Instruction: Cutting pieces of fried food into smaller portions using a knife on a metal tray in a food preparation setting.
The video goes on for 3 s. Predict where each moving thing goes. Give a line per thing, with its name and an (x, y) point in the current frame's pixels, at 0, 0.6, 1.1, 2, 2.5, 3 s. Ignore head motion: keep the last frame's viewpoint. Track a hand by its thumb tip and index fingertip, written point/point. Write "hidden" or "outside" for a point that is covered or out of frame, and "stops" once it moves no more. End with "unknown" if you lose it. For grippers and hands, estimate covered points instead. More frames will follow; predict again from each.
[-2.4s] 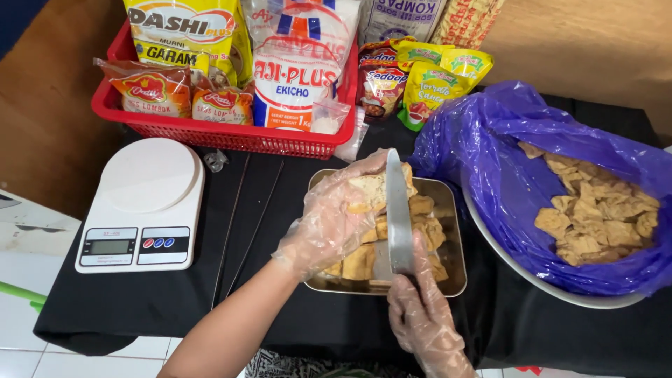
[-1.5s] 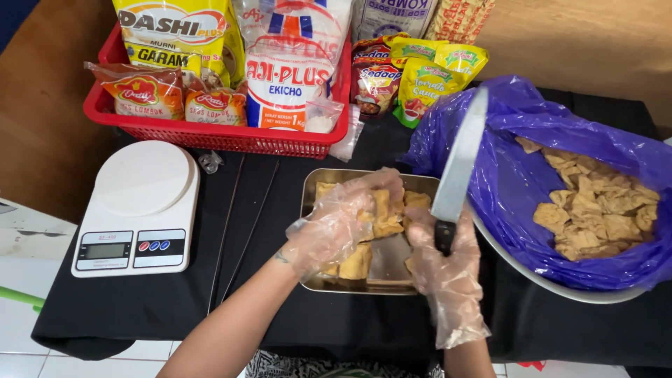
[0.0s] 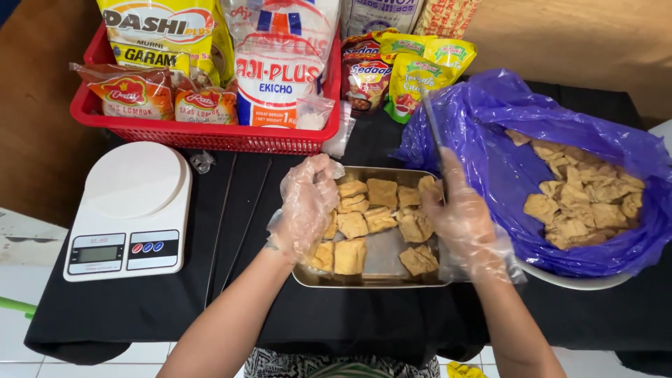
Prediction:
kitchen knife with black handle: (438, 147) (428, 161) (543, 133) (531, 173) (552, 161) (470, 88)
browned square fried tofu piece: (541, 207) (541, 207) (541, 207) (533, 209) (544, 199) (405, 173)
left hand: (326, 161)/(331, 173) (333, 162)/(336, 175) (346, 167)/(348, 180) (365, 182)/(363, 206) (368, 181)/(364, 204) (372, 189)/(378, 163)
right hand: (422, 201)/(439, 151) (423, 193)/(431, 163) (524, 182)/(537, 171) (525, 220)/(545, 211) (536, 198)/(553, 198) (411, 170)/(430, 156)

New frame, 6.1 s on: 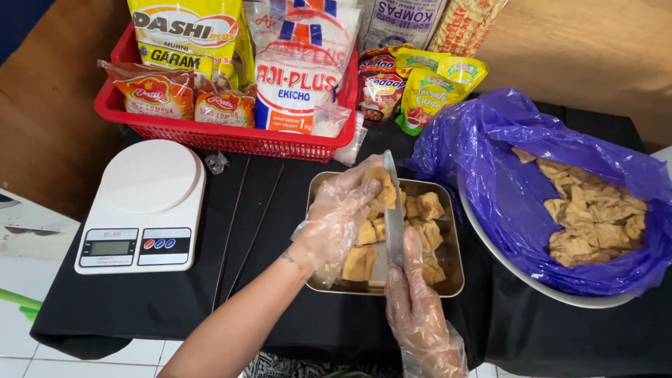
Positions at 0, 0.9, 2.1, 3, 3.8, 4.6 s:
kitchen knife with black handle: (394, 215) (385, 214) (469, 180) (481, 179) (484, 182) (461, 185)
browned square fried tofu piece: (381, 188) (388, 199) (391, 210) (397, 214) (406, 217) (411, 239)
left hand: (379, 185)/(385, 159) (382, 191)/(392, 164) (379, 199)/(391, 169) (377, 193)/(400, 183) (392, 227)/(408, 183) (351, 159)/(350, 168)
right hand: (401, 278)/(409, 237) (390, 273)/(397, 229) (414, 224)/(456, 196) (424, 216)/(458, 194) (425, 216)/(454, 201) (423, 237)/(456, 201)

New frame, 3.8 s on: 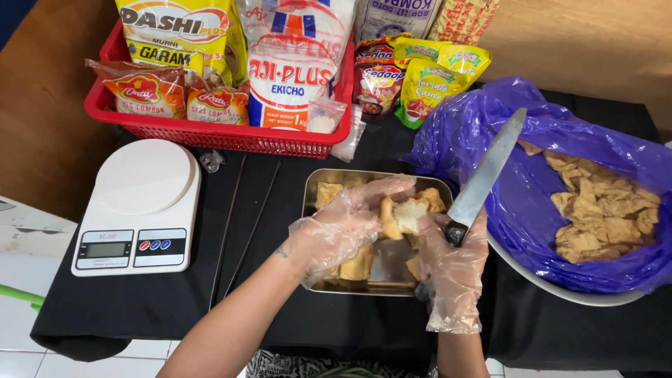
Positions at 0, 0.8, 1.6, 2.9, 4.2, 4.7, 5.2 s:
kitchen knife with black handle: (484, 178) (461, 181) (426, 190) hidden (587, 215) (669, 181) (433, 126)
browned square fried tofu piece: (402, 216) (410, 238) (391, 262) stops
pale fried tofu piece: hidden hidden hidden (577, 237) (578, 240) (566, 198) (389, 192)
left hand: (388, 227)/(405, 181) (345, 156)/(345, 166) (337, 159)/(344, 173) (335, 158)/(329, 181) (336, 157)/(330, 178) (348, 162)/(356, 173) (391, 197)/(384, 161)
right hand: (423, 214)/(453, 198) (422, 236)/(456, 197) (410, 237)/(437, 202) (566, 273)/(560, 238) (570, 254)/(594, 249) (587, 204)/(600, 203) (410, 194)/(408, 180)

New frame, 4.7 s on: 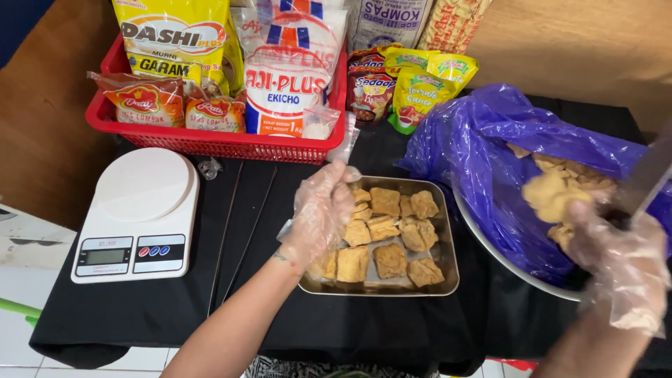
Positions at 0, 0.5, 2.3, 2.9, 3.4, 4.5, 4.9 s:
kitchen knife with black handle: (646, 176) (423, 129) (383, 213) (396, 173) (383, 200) (398, 177) (399, 186)
pale fried tofu piece: (551, 195) (382, 194) (357, 182) (375, 200) (377, 206) (391, 207) (378, 199)
left hand: (342, 165)/(350, 175) (384, 198)/(377, 163) (355, 178)/(357, 161) (376, 201)/(379, 186) (378, 199)/(389, 169) (388, 207)/(406, 192) (383, 205)/(395, 171)
right hand: (571, 200)/(583, 200) (403, 194)/(400, 181) (401, 265)/(394, 232) (413, 234)/(394, 207) (382, 254)/(401, 208) (393, 239)/(419, 194) (413, 229)/(409, 209)

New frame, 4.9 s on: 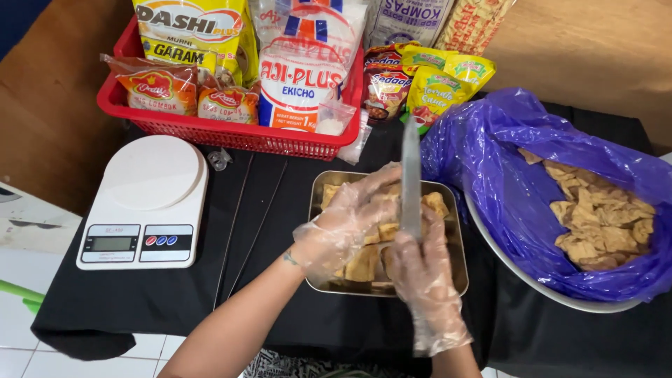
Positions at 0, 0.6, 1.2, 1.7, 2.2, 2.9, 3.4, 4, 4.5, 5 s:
kitchen knife with black handle: (411, 187) (427, 186) (433, 183) (419, 184) (431, 197) (446, 190) (450, 188) (457, 187) (453, 183) (464, 189)
pale fried tofu piece: (391, 200) (395, 203) (395, 200) (394, 202) (388, 197) (388, 278) stops
left hand: (398, 206)/(410, 172) (394, 204)/(405, 173) (388, 203)/(400, 170) (405, 211)/(407, 174) (387, 196)/(391, 175) (396, 276)/(397, 273) (387, 219)/(404, 200) (388, 213)/(388, 203) (398, 212)/(396, 199) (395, 206)/(393, 190)
right hand: (423, 231)/(419, 211) (418, 230)/(418, 202) (424, 227)/(415, 228) (410, 230)/(402, 232) (417, 232)/(423, 230) (432, 225)/(438, 201) (433, 225)/(439, 199) (437, 223)/(446, 197) (423, 221)/(433, 198) (436, 230)/(450, 203)

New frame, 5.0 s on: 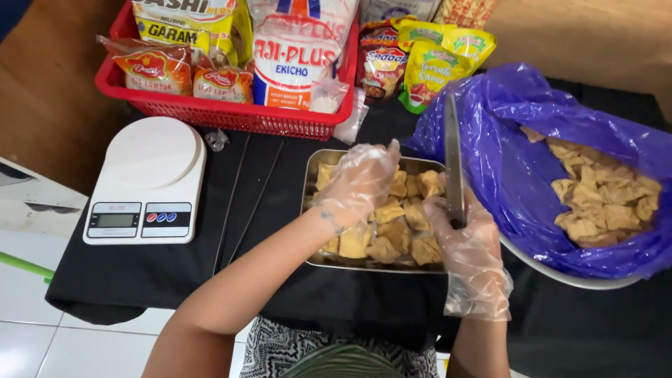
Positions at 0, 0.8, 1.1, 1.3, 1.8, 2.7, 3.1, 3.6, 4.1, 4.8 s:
kitchen knife with black handle: (454, 163) (461, 153) (447, 156) (433, 153) (401, 185) (396, 189) (394, 190) (416, 161) (386, 190) (387, 182)
golden fried tofu chunk: (395, 181) (401, 177) (403, 174) (385, 168) (378, 163) (372, 160) (373, 162) (394, 180) (377, 172) (377, 171)
left hand: (389, 184)/(387, 168) (407, 177)/(402, 143) (391, 165)/(397, 155) (393, 167)/(389, 148) (369, 163)/(374, 141) (370, 161)/(367, 127) (370, 164)/(371, 133) (391, 187)/(397, 160) (372, 171)/(375, 144) (374, 167)/(389, 153)
right hand: (424, 204)/(441, 178) (418, 188)/(421, 185) (397, 196)/(409, 186) (410, 194)/(421, 179) (396, 244)/(414, 203) (394, 233)/(416, 191) (392, 231)/(416, 191) (402, 206)/(436, 172) (385, 235)/(396, 199) (384, 219)/(403, 176)

